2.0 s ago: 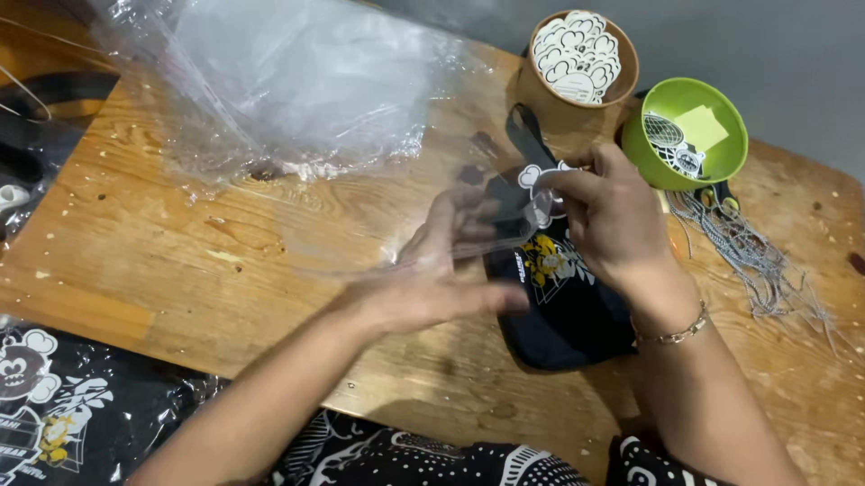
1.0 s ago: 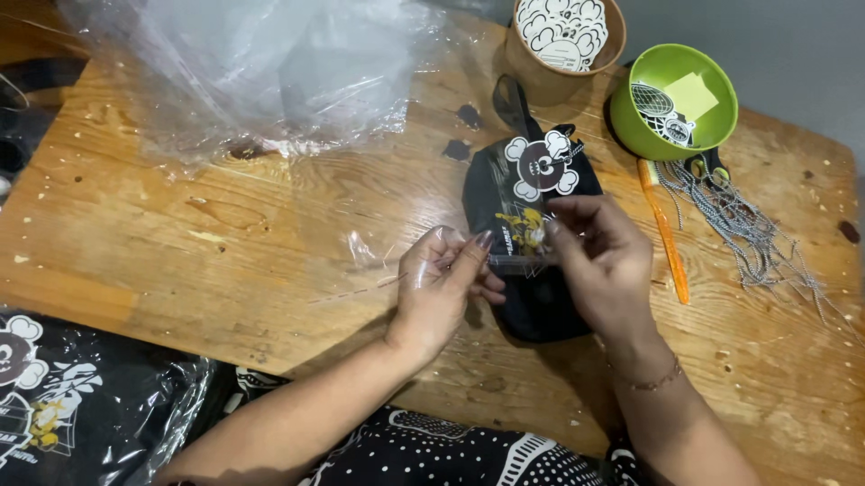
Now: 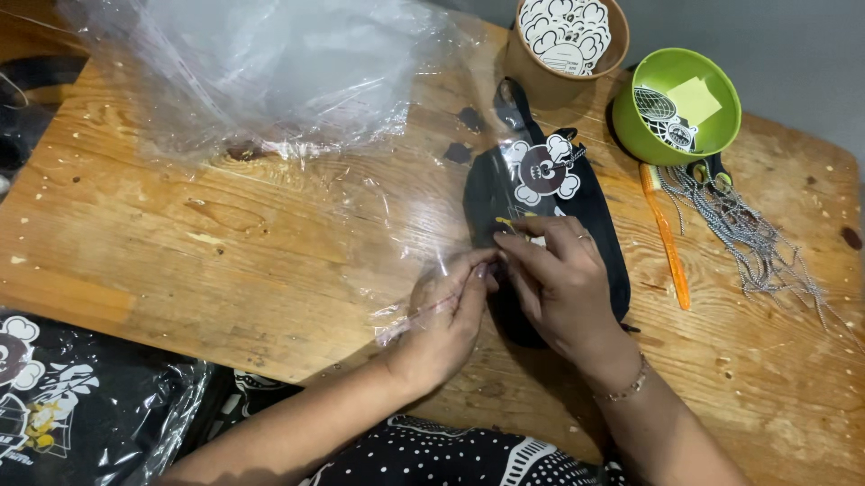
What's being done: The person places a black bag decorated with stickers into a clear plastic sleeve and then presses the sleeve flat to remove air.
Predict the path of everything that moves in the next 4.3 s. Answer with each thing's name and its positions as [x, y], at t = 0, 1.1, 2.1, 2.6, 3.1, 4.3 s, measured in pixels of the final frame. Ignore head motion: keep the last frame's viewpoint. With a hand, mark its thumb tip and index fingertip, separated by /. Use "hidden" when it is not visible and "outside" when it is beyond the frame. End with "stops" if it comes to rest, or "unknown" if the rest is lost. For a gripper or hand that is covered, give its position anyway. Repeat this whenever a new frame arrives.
clear plastic sleeve: [392, 216] [422, 222] [401, 159] [413, 164] [408, 169] [412, 186]
black printed pouch with skull tag: [545, 238] [545, 238] [545, 238] [555, 252] [591, 267] [573, 310]
left hand: [487, 263]/[506, 250] [549, 440]/[569, 416] [384, 161]/[382, 146] [428, 175]/[421, 170] [419, 148]/[438, 101] [454, 200]/[518, 131]
right hand: [508, 251]/[497, 235] [544, 234]/[521, 219] [592, 210]/[625, 179] [576, 225]/[594, 204] [639, 238]/[638, 209] [626, 269]/[607, 223]

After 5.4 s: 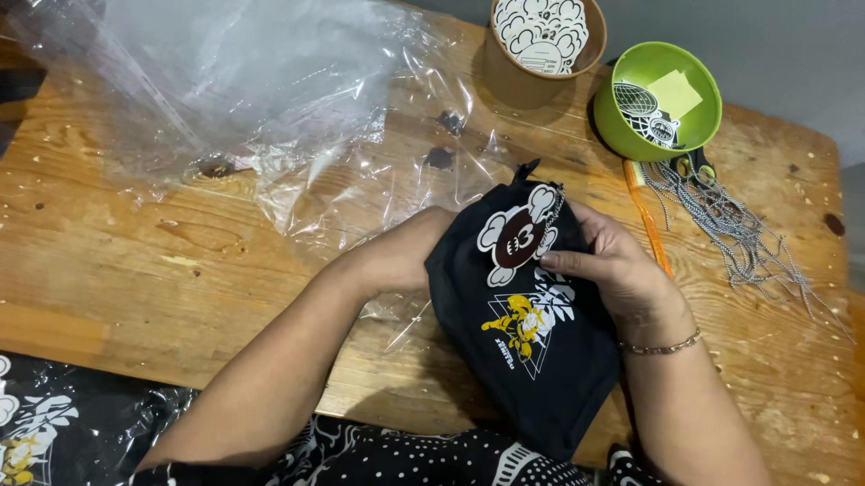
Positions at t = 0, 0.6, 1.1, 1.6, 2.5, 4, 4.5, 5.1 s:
clear plastic sleeve: [385, 203] [385, 203] [385, 203] [385, 203] [385, 203] [423, 190] [414, 164] [405, 161]
black printed pouch with skull tag: [530, 311] [538, 298] [525, 295] [521, 299] [509, 303] [617, 259] [546, 326] [516, 307]
left hand: [489, 263]/[498, 236] [488, 247]/[496, 201] [481, 240]/[474, 180] [494, 245]/[510, 167] [479, 250]/[484, 215] [443, 205]/[444, 192] [439, 171]/[459, 172] [466, 211]/[472, 192]
right hand: [533, 265]/[526, 212] [552, 253]/[559, 217] [544, 247]/[545, 211] [539, 253]/[539, 215] [523, 252]/[524, 207] [658, 221]/[672, 175] [557, 266]/[541, 219] [512, 261]/[508, 215]

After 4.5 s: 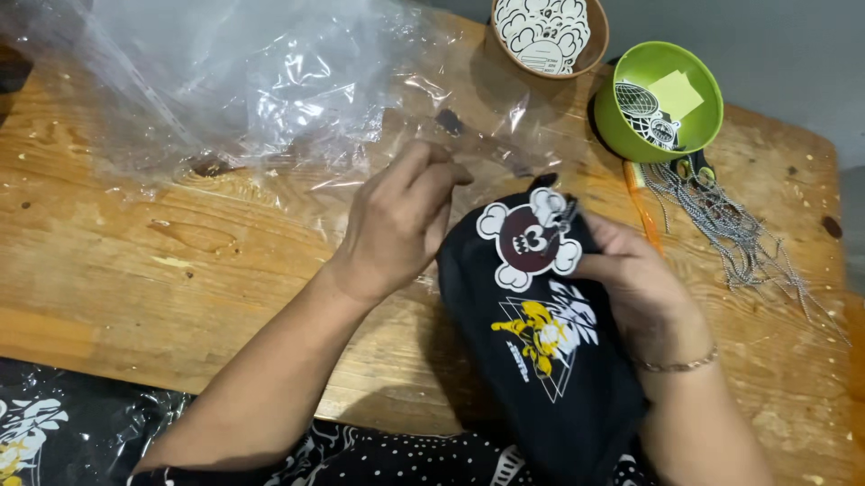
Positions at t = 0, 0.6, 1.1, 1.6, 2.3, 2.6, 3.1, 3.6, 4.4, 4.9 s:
clear plastic sleeve: [412, 169] [401, 165] [402, 184] [423, 167] [422, 184] [420, 184] [422, 180] [429, 181] [445, 180] [448, 179]
black printed pouch with skull tag: [545, 331] [514, 311] [501, 318] [501, 288] [502, 275] [502, 275] [507, 280] [499, 255] [496, 226] [494, 217]
left hand: [437, 174]/[458, 175] [464, 214]/[470, 195] [506, 228]/[512, 220] [454, 241]/[466, 222] [418, 301]/[404, 293] [424, 310]/[415, 304] [422, 304]/[409, 306] [418, 313]/[406, 313] [427, 328]/[425, 331] [454, 333]/[452, 336]
right hand: [556, 270]/[540, 222] [511, 265]/[507, 218] [507, 263]/[496, 214] [520, 247]/[529, 196] [533, 230]/[541, 201] [541, 226]/[567, 189] [505, 401]/[504, 337] [484, 365]/[495, 350] [468, 305]/[494, 318] [482, 338]/[475, 294]

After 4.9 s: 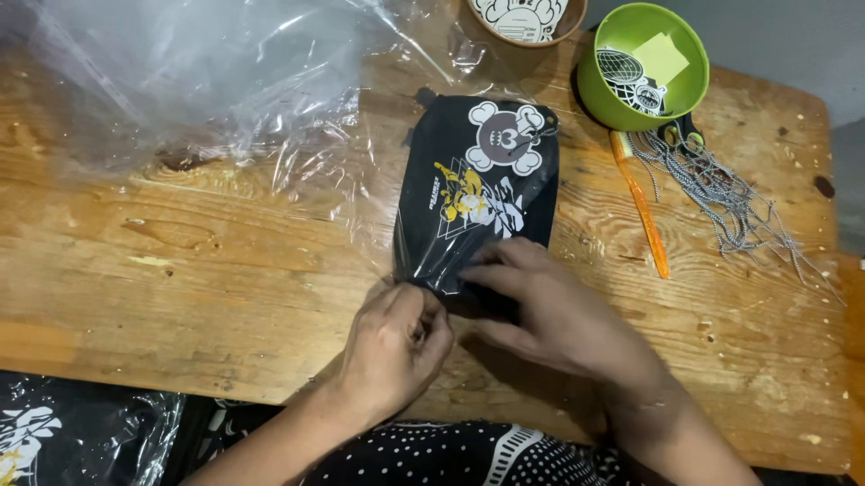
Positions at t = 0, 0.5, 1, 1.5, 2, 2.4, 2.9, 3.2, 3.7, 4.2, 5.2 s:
black printed pouch with skull tag: [476, 198] [471, 189] [467, 188] [456, 192] [441, 171] [441, 171] [446, 175] [444, 176] [443, 171] [442, 173] [441, 179]
left hand: [442, 320]/[440, 323] [451, 317]/[443, 323] [450, 217]/[443, 186] [453, 183]/[426, 123] [465, 201]/[435, 132] [468, 200]/[413, 127] [490, 221]/[425, 132] [527, 287]/[488, 198] [489, 233]/[478, 230] [496, 267]/[478, 237] [474, 279]/[476, 226]
right hand: [469, 323]/[461, 279] [463, 301]/[483, 297] [525, 240]/[517, 223] [485, 298]/[478, 239] [451, 272]/[475, 220] [485, 243]/[488, 200] [491, 242]/[495, 222] [529, 216]/[510, 183] [510, 216]/[505, 187] [553, 194]/[554, 158] [550, 161]/[567, 109]

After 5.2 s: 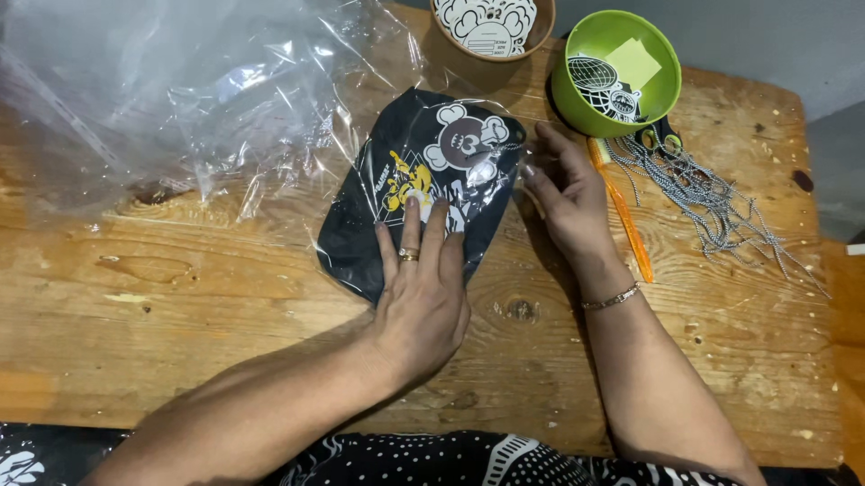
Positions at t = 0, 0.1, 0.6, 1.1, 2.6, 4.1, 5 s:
clear plastic sleeve: [408, 175] [410, 176] [412, 178] [415, 171] [412, 173] [421, 172] [421, 193]
black printed pouch with skull tag: [420, 194] [421, 194] [423, 196] [421, 185] [416, 176] [428, 172] [426, 194]
left hand: [458, 294]/[458, 240] [458, 298]/[461, 246] [459, 295]/[466, 241] [446, 285]/[453, 240] [447, 236]/[375, 168] [478, 287]/[446, 212] [464, 311]/[452, 268]
right hand: [530, 169]/[543, 117] [530, 164]/[547, 112] [536, 156]/[533, 149] [531, 163]/[542, 135] [471, 230]/[487, 170] [438, 270]/[485, 166] [472, 261]/[485, 183]

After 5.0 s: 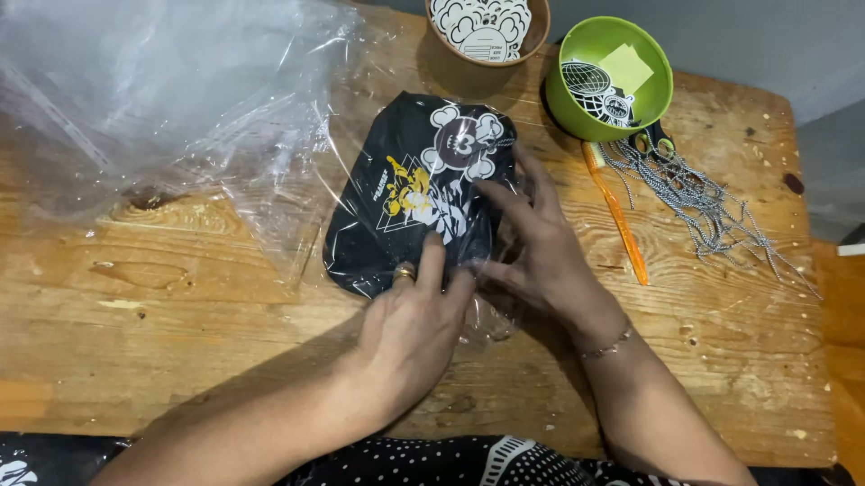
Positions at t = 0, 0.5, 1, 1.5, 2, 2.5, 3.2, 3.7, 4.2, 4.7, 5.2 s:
clear plastic sleeve: [416, 196] [432, 201] [428, 206] [426, 205] [415, 211] [415, 211] [409, 202] [416, 203] [416, 202] [410, 201] [392, 198]
oval black globe sticker: [585, 78] [585, 78] [584, 78] [601, 60] [509, 161] [486, 196] [525, 187] [591, 181] [597, 231] [518, 218] [442, 169]
left hand: [460, 313]/[448, 271] [497, 204]/[480, 220] [543, 173]/[532, 180] [526, 186]/[513, 196] [496, 162]/[494, 183] [467, 201]/[478, 208] [515, 265]/[472, 197] [555, 333]/[503, 233] [497, 243]/[487, 252] [501, 249]/[489, 247] [499, 247]/[483, 245]
right hand: [467, 264]/[480, 186] [601, 174]/[579, 160] [579, 106]/[592, 68] [609, 62]/[610, 55] [542, 213]/[534, 188] [498, 231]/[500, 199] [554, 212]/[552, 187] [616, 207]/[609, 182] [628, 250]/[609, 210] [548, 246]/[532, 229] [473, 228]/[462, 187]

